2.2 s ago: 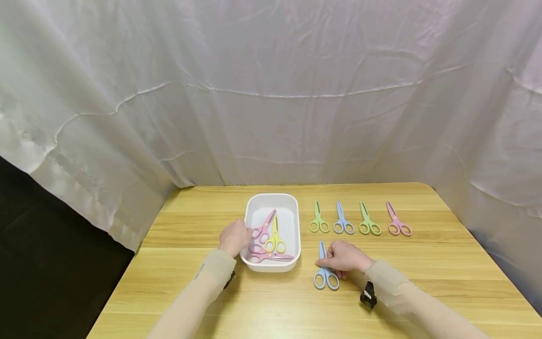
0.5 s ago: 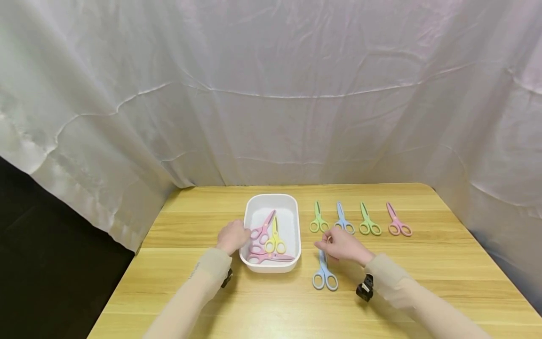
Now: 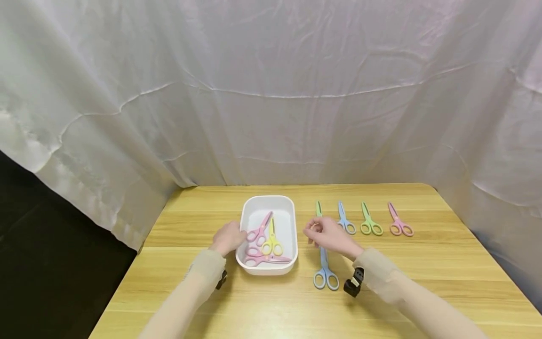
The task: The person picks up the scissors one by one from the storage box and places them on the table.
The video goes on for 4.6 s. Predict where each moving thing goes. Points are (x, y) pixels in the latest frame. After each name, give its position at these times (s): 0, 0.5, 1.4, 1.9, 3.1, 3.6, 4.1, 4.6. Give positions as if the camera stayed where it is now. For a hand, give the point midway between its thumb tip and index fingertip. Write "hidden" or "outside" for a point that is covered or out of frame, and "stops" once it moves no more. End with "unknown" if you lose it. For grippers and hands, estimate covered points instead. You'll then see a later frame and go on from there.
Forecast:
right hand: (306, 232) (292, 221) (272, 222) (263, 218) (254, 232) (255, 235) (259, 238) (261, 237)

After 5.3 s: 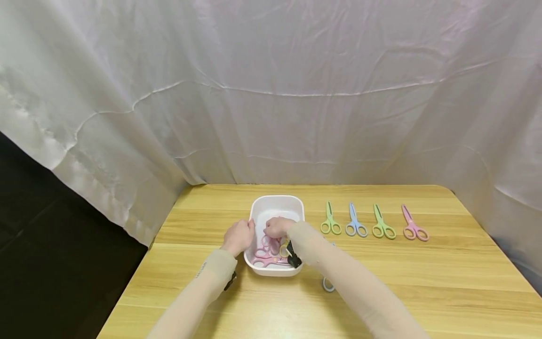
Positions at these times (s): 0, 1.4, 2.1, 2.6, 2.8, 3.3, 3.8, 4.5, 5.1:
pink scissors: (270, 239) (277, 242) (279, 236) (279, 230) (279, 229) (279, 227) (283, 221) (295, 220) (306, 223)
right hand: (268, 235) (273, 242) (276, 233) (277, 222) (278, 221) (278, 218) (283, 213) (295, 213) (304, 216)

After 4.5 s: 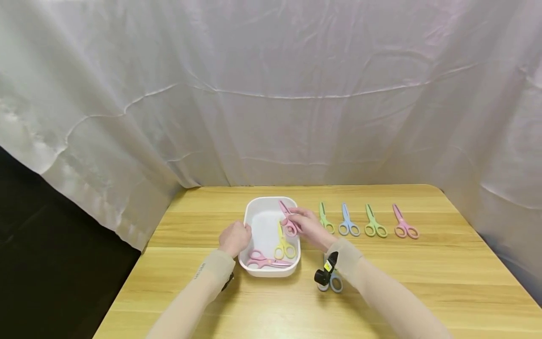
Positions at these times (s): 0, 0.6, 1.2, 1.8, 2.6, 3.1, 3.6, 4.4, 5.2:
pink scissors: (289, 220) (300, 223) (312, 229) (321, 234) (339, 240) (347, 246) (353, 255) (359, 265) (361, 266)
right hand: (289, 214) (297, 217) (309, 221) (319, 225) (335, 232) (344, 237) (351, 245) (356, 255) (362, 260)

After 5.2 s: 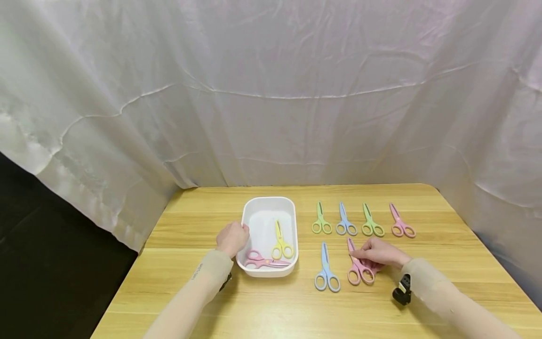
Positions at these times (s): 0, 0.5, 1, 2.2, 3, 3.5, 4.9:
right hand: (360, 259) (360, 259) (358, 259) (357, 260) (355, 251) (341, 240) (278, 235)

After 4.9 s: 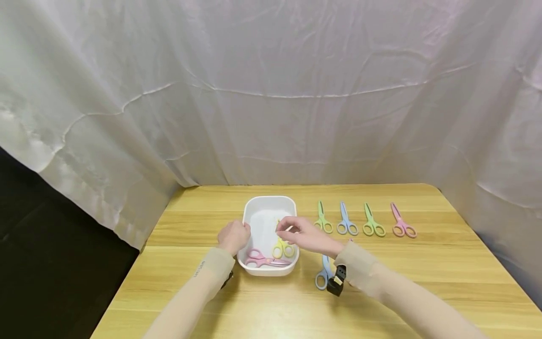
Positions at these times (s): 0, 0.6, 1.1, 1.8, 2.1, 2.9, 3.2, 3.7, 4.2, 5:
yellow scissors: (282, 244) (282, 244) (282, 244) (282, 244) (282, 244) (278, 246) (276, 245) (272, 243) stops
right hand: (279, 234) (266, 225) (266, 221) (273, 229) (272, 235) (273, 243) (269, 238) (268, 237) (268, 234) (271, 229)

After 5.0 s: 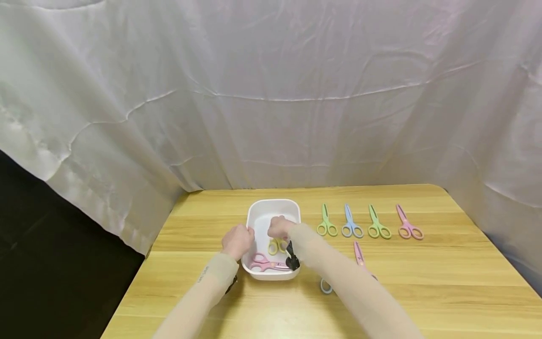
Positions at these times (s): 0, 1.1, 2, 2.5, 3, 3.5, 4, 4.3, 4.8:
yellow scissors: (277, 242) (276, 242) (274, 241) (275, 240) (277, 239) (279, 237) (275, 233) (275, 232) (275, 226)
right hand: (275, 233) (272, 243) (273, 243) (275, 245) (277, 243) (278, 233) (277, 232) (278, 232) (275, 227)

